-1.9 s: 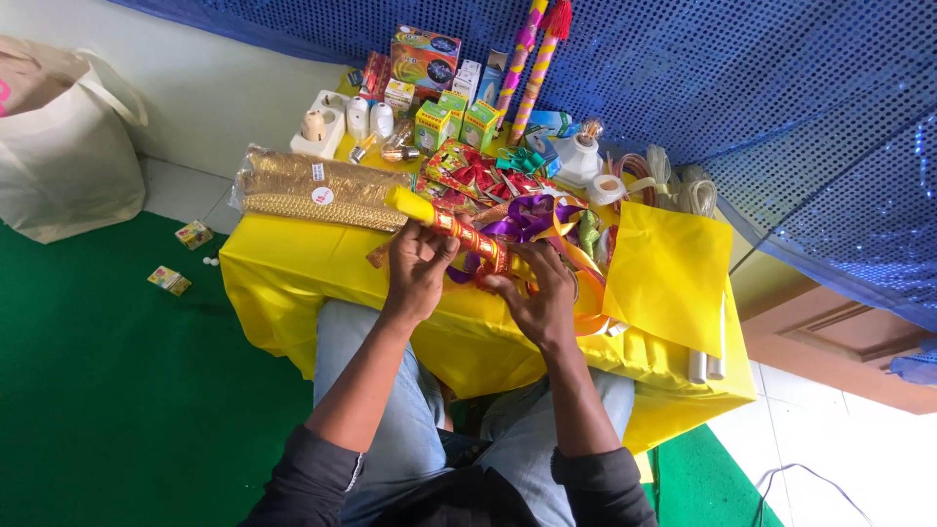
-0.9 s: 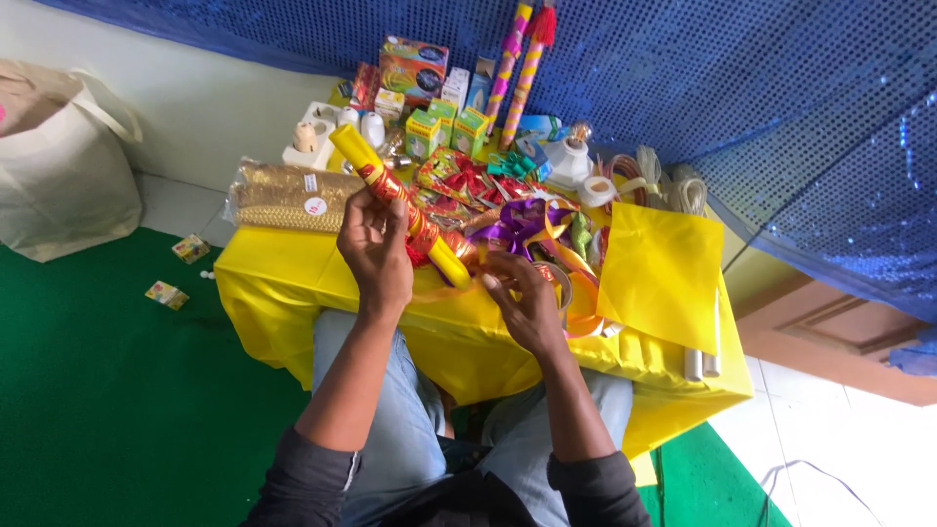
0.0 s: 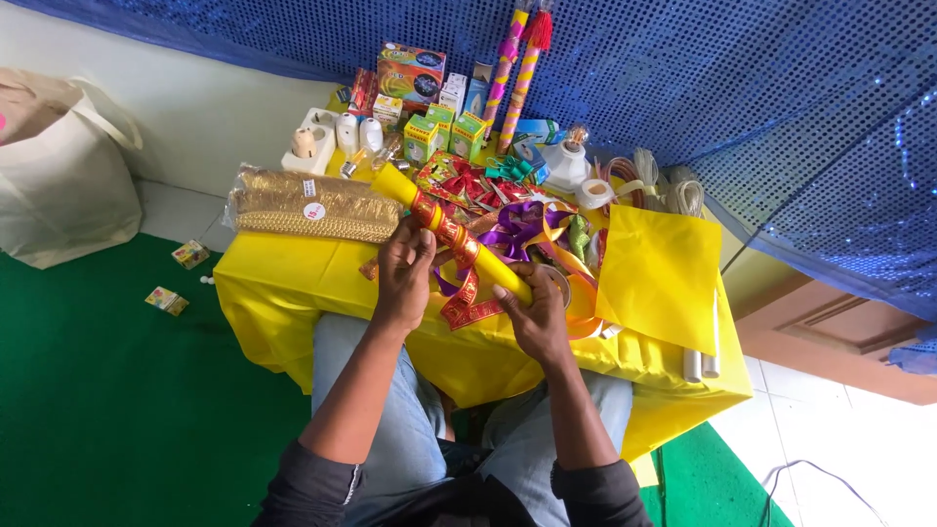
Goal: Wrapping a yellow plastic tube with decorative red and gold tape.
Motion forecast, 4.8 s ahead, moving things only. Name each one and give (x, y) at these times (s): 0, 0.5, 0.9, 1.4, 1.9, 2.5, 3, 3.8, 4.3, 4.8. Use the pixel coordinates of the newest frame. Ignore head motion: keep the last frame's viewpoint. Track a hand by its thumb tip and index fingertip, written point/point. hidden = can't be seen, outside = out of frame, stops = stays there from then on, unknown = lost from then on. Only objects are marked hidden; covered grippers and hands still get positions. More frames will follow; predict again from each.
red and gold decorative tape: (457, 242) (461, 243) (461, 244) (464, 245) (465, 246) (461, 249) (459, 253) (456, 261) (450, 258) (444, 251)
left hand: (424, 233)/(436, 219) (427, 231)/(444, 224) (431, 231)/(442, 230) (431, 226)/(429, 214) (429, 228)/(423, 221) (422, 228)/(412, 219) (410, 230)/(409, 228) (401, 231)/(400, 234) (401, 222)/(396, 217) (409, 228)/(409, 226)
right hand: (495, 288)/(501, 270) (505, 285)/(514, 269) (501, 289)/(509, 273) (506, 287)/(502, 281) (510, 289)/(501, 287) (513, 293)/(496, 299) (515, 297)/(497, 304) (513, 303)/(498, 311) (505, 307)/(492, 317) (503, 304)/(488, 314)

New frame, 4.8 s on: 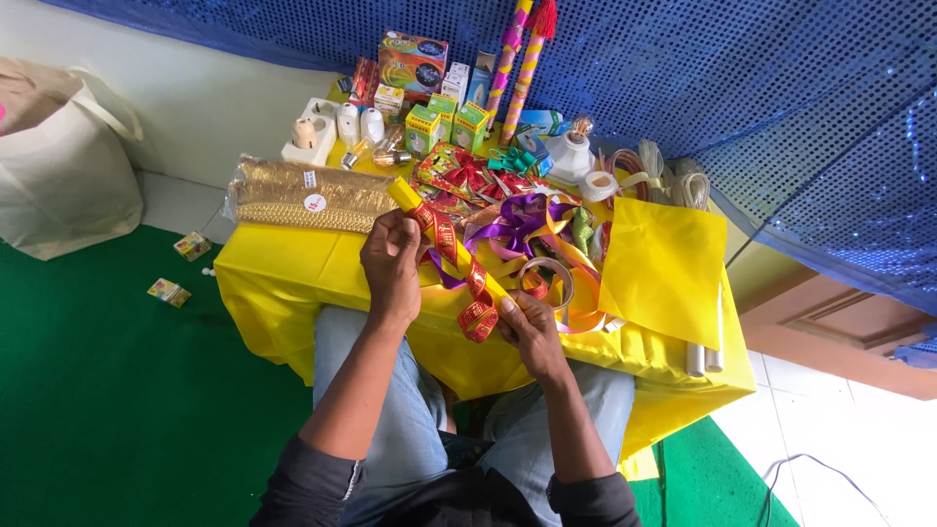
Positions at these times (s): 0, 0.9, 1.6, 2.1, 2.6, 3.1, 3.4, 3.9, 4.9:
yellow plastic tube: (452, 246) (447, 257) (444, 256) (441, 251) (446, 243) (411, 213) (412, 204) (387, 195) (433, 232)
red and gold decorative tape: (447, 244) (437, 248) (445, 256) (441, 249) (449, 246) (410, 206) (391, 193) (391, 195) (413, 208)
left hand: (411, 220)/(411, 219) (410, 231)/(429, 225) (422, 254)/(430, 241) (425, 249)/(429, 241) (432, 237)/(436, 239) (395, 204)/(394, 209) (374, 191)/(374, 178) (372, 194)/(366, 186) (427, 213)/(423, 219)
right hand: (506, 298)/(491, 308) (506, 296)/(487, 315) (516, 303)/(499, 312) (511, 295)/(495, 294) (514, 286)/(495, 300) (559, 282)/(544, 237) (589, 234)/(585, 214) (493, 263)/(497, 245) (482, 273)/(490, 253)

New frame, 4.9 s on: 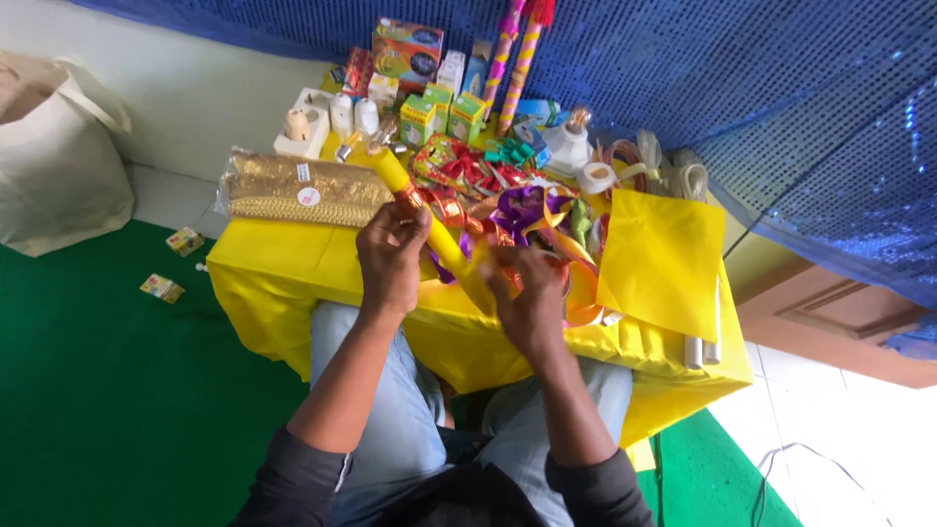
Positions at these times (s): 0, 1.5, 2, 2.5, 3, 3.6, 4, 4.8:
yellow plastic tube: (432, 230) (481, 242) (484, 241) (484, 265) (485, 247) (492, 243) (499, 255) (506, 259)
red and gold decorative tape: (411, 205) (467, 230) (475, 223) (471, 225) (476, 228) (487, 222) (494, 227) (503, 224)
left hand: (425, 210)/(422, 216) (456, 233)/(464, 244) (454, 239)/(458, 248) (467, 229)/(465, 235) (472, 234)/(475, 236) (482, 235)/(481, 239) (490, 243)/(485, 249) (507, 243)/(512, 246)
right hand: (481, 272)/(490, 251) (497, 282)/(497, 266) (501, 282)/(483, 272) (498, 288)/(473, 290) (486, 289)/(488, 276) (498, 282)/(480, 275) (505, 285)/(479, 281) (522, 282)/(483, 280)

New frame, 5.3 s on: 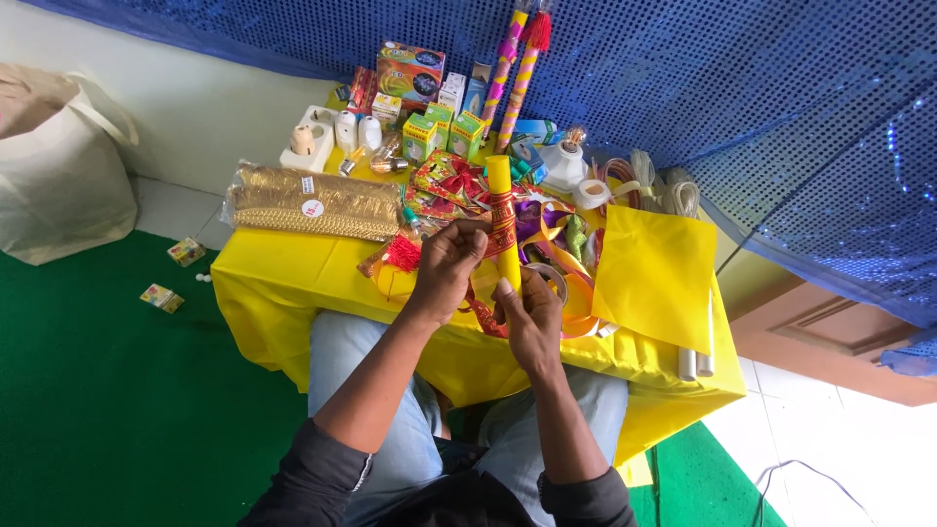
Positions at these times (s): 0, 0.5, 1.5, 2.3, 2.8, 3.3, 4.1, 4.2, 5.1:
yellow plastic tube: (505, 236) (531, 220) (477, 129) (400, 99) (440, 127) (449, 148) (413, 151) (417, 157) (475, 205)
red and gold decorative tape: (502, 224) (531, 197) (466, 120) (385, 98) (426, 125) (449, 179) (482, 207) (438, 206) (472, 202)
left hand: (491, 234)/(497, 230) (530, 225)/(516, 236) (481, 141)/(485, 142) (381, 107)/(392, 105) (431, 126)/(432, 125) (436, 148)/(438, 145) (388, 149)/(398, 161) (395, 155)/(405, 165) (484, 220)/(486, 213)
right hand: (501, 282)/(494, 275) (530, 263)/(511, 264) (498, 250)/(499, 231) (525, 265)/(518, 268) (562, 231)/(563, 218) (474, 264)/(483, 219) (701, 247)/(672, 224) (683, 245)/(661, 229) (510, 250)/(521, 228)

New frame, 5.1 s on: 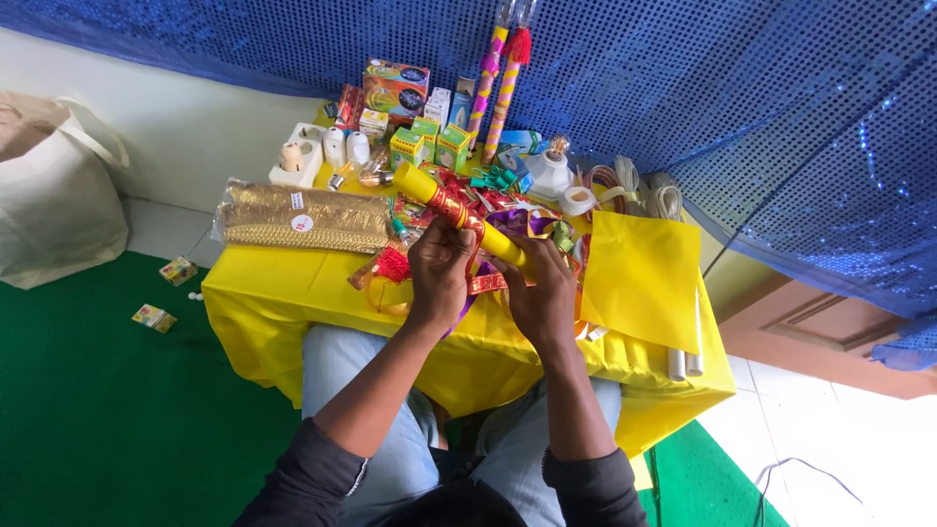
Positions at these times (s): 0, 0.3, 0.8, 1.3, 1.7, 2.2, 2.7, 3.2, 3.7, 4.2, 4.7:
yellow plastic tube: (461, 217) (478, 217) (488, 220) (486, 222) (493, 222) (494, 212) (500, 228) (496, 208) (504, 218) (494, 213) (505, 215)
red and gold decorative tape: (458, 214) (473, 210) (483, 211) (483, 212) (489, 207) (491, 203) (496, 208) (495, 201) (502, 208) (494, 211) (505, 212)
left hand: (470, 231)/(472, 224) (480, 236)/(485, 226) (483, 239)/(482, 243) (486, 238)/(484, 245) (489, 235)/(488, 239) (500, 233)/(495, 234) (497, 240)/(495, 247) (501, 237)/(491, 239) (504, 243)/(497, 237) (502, 246)/(491, 233) (503, 247)/(496, 250)
right hand: (498, 259)/(507, 238) (510, 265)/(519, 246) (508, 267)/(509, 253) (511, 270)/(497, 268) (517, 269)/(494, 282) (507, 266)/(499, 262) (518, 275)/(495, 275) (515, 261)/(494, 272) (523, 265)/(488, 276) (504, 274)/(492, 270) (520, 272)/(501, 269)

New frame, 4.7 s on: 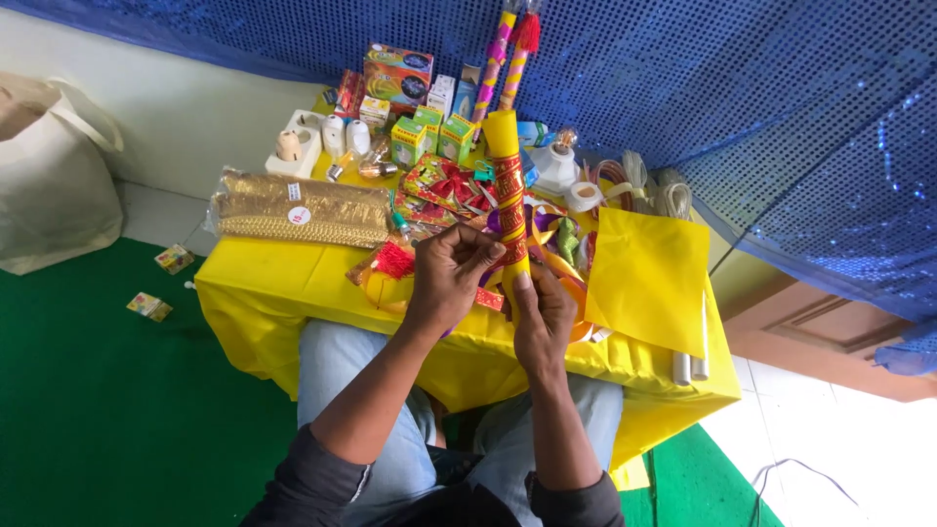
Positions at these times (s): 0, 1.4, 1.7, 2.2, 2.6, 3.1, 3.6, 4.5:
yellow plastic tube: (511, 212) (524, 214) (518, 211) (511, 202) (517, 202) (496, 196) (502, 198) (491, 202)
red and gold decorative tape: (511, 209) (525, 214) (517, 207) (511, 202) (517, 201) (496, 196) (502, 198) (491, 202)
right hand: (525, 273)/(505, 269) (537, 281)/(499, 284) (537, 282)/(506, 286) (518, 280)/(498, 292) (528, 282)/(495, 284) (525, 285)/(502, 265) (525, 284)/(503, 263) (516, 290)/(489, 279)

